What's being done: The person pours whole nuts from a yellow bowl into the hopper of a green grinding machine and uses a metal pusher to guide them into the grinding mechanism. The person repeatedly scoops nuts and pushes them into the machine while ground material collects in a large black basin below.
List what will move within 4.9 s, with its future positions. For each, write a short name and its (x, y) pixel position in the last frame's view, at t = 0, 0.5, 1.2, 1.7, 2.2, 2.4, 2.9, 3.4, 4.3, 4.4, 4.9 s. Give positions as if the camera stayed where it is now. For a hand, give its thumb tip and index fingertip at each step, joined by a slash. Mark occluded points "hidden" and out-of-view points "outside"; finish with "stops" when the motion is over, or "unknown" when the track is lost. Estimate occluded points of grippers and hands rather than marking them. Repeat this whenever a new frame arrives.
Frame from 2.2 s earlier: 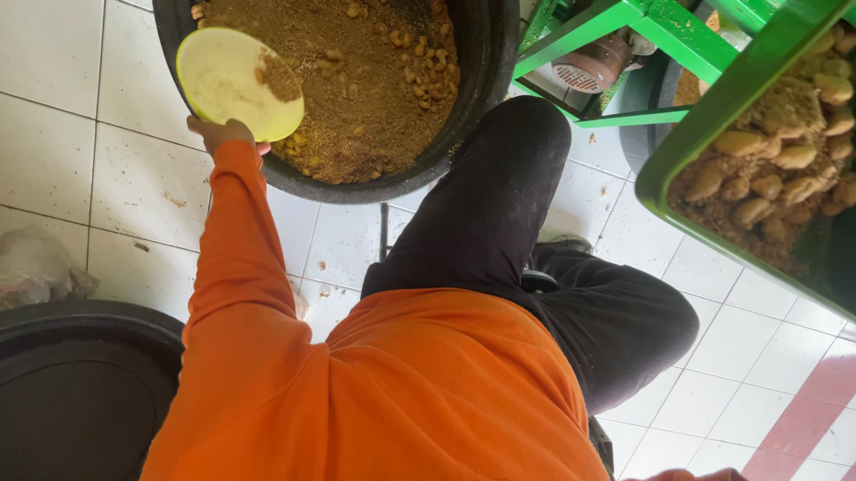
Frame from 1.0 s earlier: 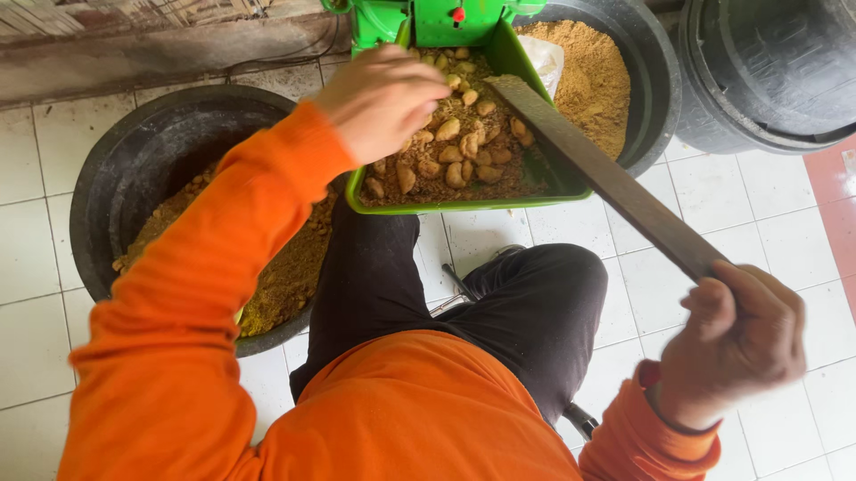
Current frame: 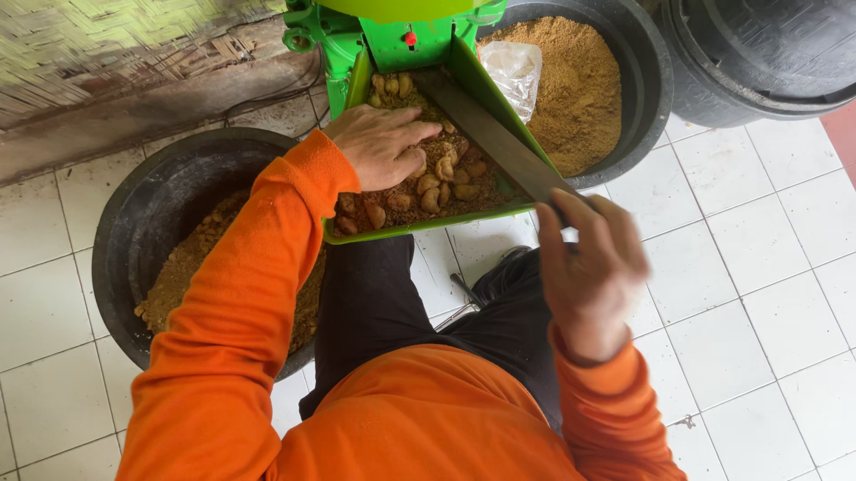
long flat pusher stick: (498, 142) (544, 170) (478, 118) (590, 197) (548, 164) (548, 156) (527, 147) (484, 122) (588, 165) (580, 166) (510, 138)
left hand: (422, 154)/(434, 122) (426, 162)/(432, 127) (424, 167)/(427, 133) (430, 132)/(437, 124) (433, 149)/(436, 140) (437, 156)/(440, 135) (442, 156)/(440, 134) stops
right hand: (543, 208)/(565, 195) (583, 209)/(608, 194) (501, 180)/(519, 162) (646, 256)/(674, 235) (599, 239)/(625, 218) (596, 225)/(621, 206) (565, 221)/(587, 206) (504, 191)/(525, 174) (663, 230)/(687, 204) (653, 224)/(678, 204) (547, 209)/(567, 193)

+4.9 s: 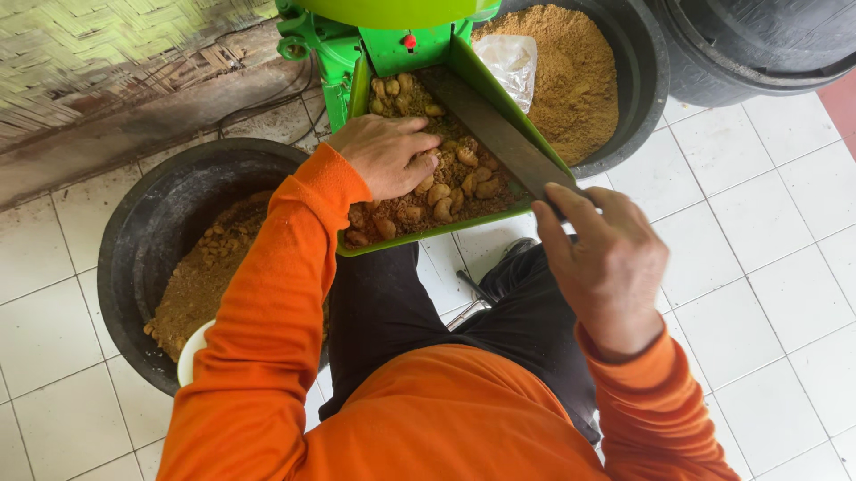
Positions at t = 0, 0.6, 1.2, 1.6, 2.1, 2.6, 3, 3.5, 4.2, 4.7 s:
long flat pusher stick: (496, 136) (492, 126) (523, 151) (495, 129) (499, 133) (525, 154) (493, 141) (478, 127) (627, 192) (589, 180)
right hand: (540, 206)/(559, 188) (528, 185)/(544, 163) (572, 225)/(593, 207) (535, 204)/(550, 185) (537, 206)/(557, 184) (574, 225)/(595, 208) (529, 213)/(547, 194) (498, 186)/(514, 169) (724, 289)/(736, 246) (685, 252)/(701, 227)

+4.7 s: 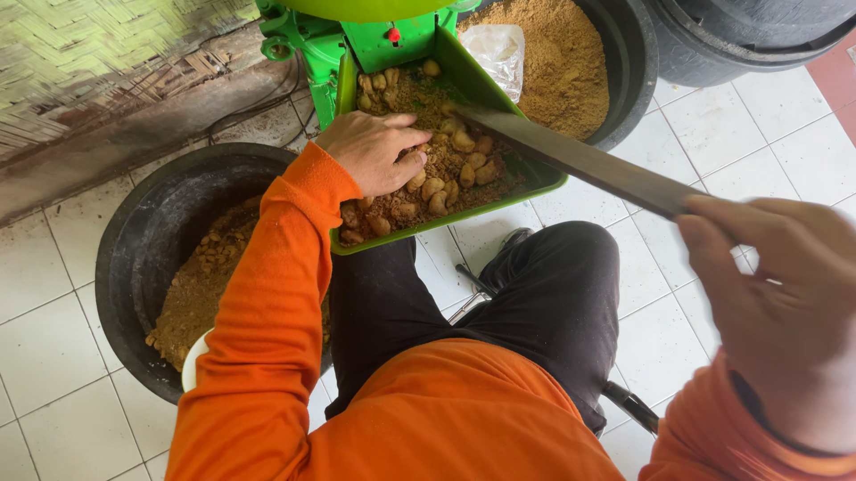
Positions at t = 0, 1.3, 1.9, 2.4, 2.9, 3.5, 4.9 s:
long flat pusher stick: (578, 159) (466, 121) (542, 136) (582, 160) (572, 173) (461, 115) (640, 182)
right hand: (677, 224)/(692, 198) (491, 182)/(506, 162) (621, 212)/(639, 187) (678, 232)/(700, 204) (641, 227)/(660, 197) (496, 182)/(513, 164) (758, 262)/(764, 228)

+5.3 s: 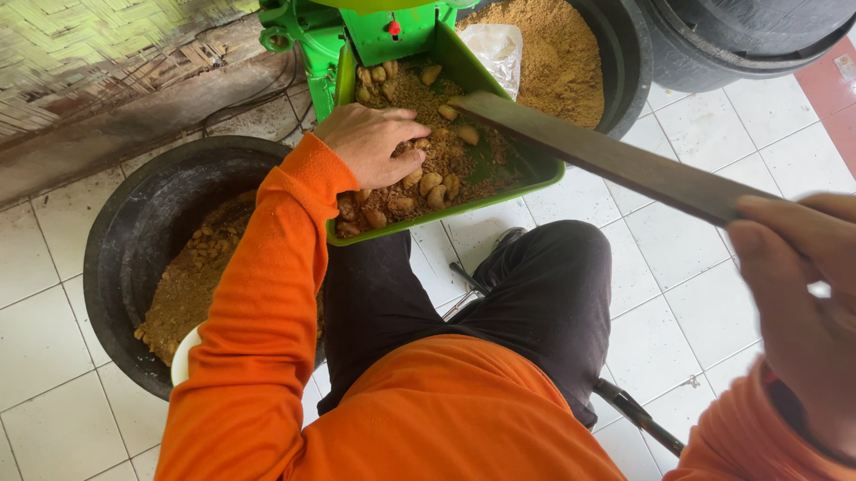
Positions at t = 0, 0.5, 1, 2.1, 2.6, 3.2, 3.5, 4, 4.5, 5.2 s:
long flat pusher stick: (609, 158) (639, 184) (554, 144) (473, 108) (473, 112) (660, 179) (605, 158) (520, 129) (468, 104) (544, 127)
right hand: (728, 229)/(733, 198) (712, 244)/(721, 214) (614, 183)/(629, 160) (501, 174)/(516, 157) (508, 173)/(519, 153) (770, 248)/(771, 218) (721, 252)/(732, 213) (584, 190)/(594, 172) (501, 164)/(513, 147) (633, 192)/(646, 168)

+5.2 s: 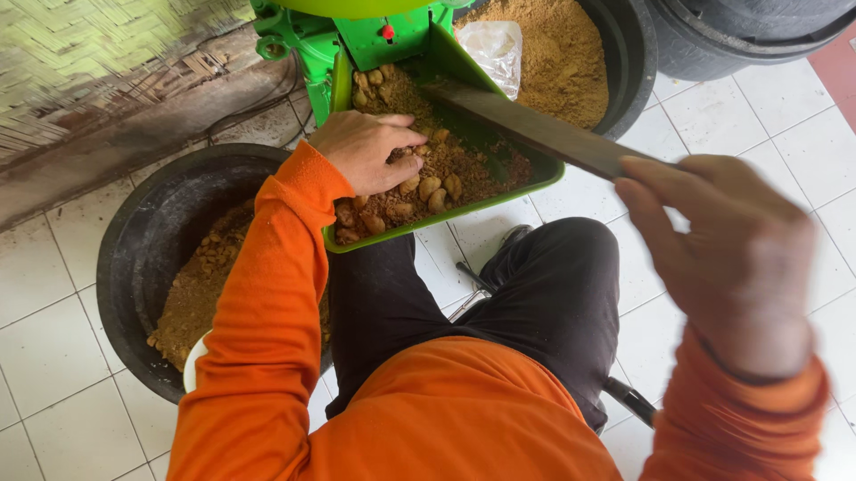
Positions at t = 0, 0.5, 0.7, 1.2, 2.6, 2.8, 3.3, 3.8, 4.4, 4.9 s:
long flat pusher stick: (538, 132) (680, 204) (620, 204) (562, 167) (457, 105) (485, 106) (639, 183) (588, 166) (515, 134) (482, 120)
left hand: (417, 164)/(415, 145) (417, 164)/(414, 142) (418, 164)/(413, 143) (420, 166)/(417, 146) (413, 163)/(413, 143) (413, 163)/(413, 143) (420, 150)/(411, 125) (365, 105)/(376, 100) (403, 154)/(395, 127) (390, 155)/(386, 128)
right hand: (630, 196)/(642, 172) (704, 238)/(703, 202) (702, 239)/(702, 202) (649, 232)/(664, 204) (487, 164)/(497, 142) (534, 159)/(545, 140) (761, 255)/(762, 226) (696, 243)/(709, 208) (565, 201)/(578, 179) (517, 187)/(530, 167)

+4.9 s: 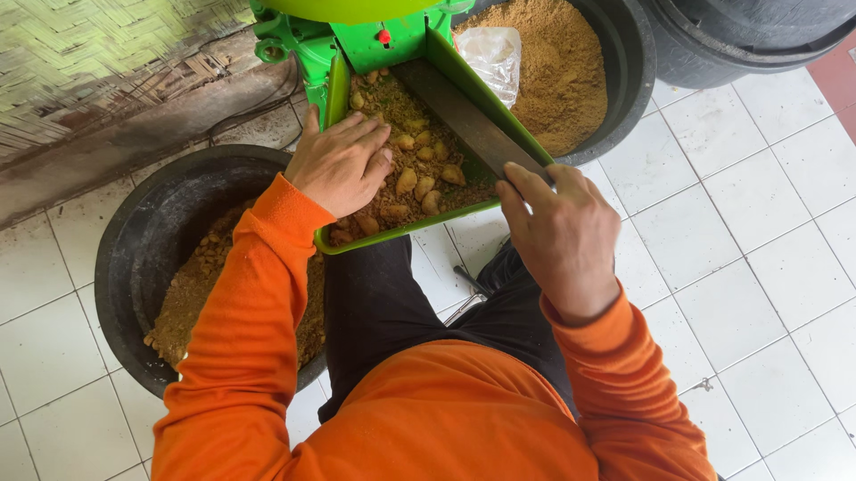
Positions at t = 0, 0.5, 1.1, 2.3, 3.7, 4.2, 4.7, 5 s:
long flat pusher stick: (464, 120) (454, 107) (463, 106) (647, 144) (452, 126) (438, 115) (480, 134) (439, 115)
right hand: (501, 185)/(513, 166) (485, 164)/(497, 145) (495, 160)/(508, 137) (697, 233)/(707, 195) (497, 190)/(507, 170) (470, 176)/(481, 155) (533, 196)/(544, 174) (495, 181)/(506, 157)

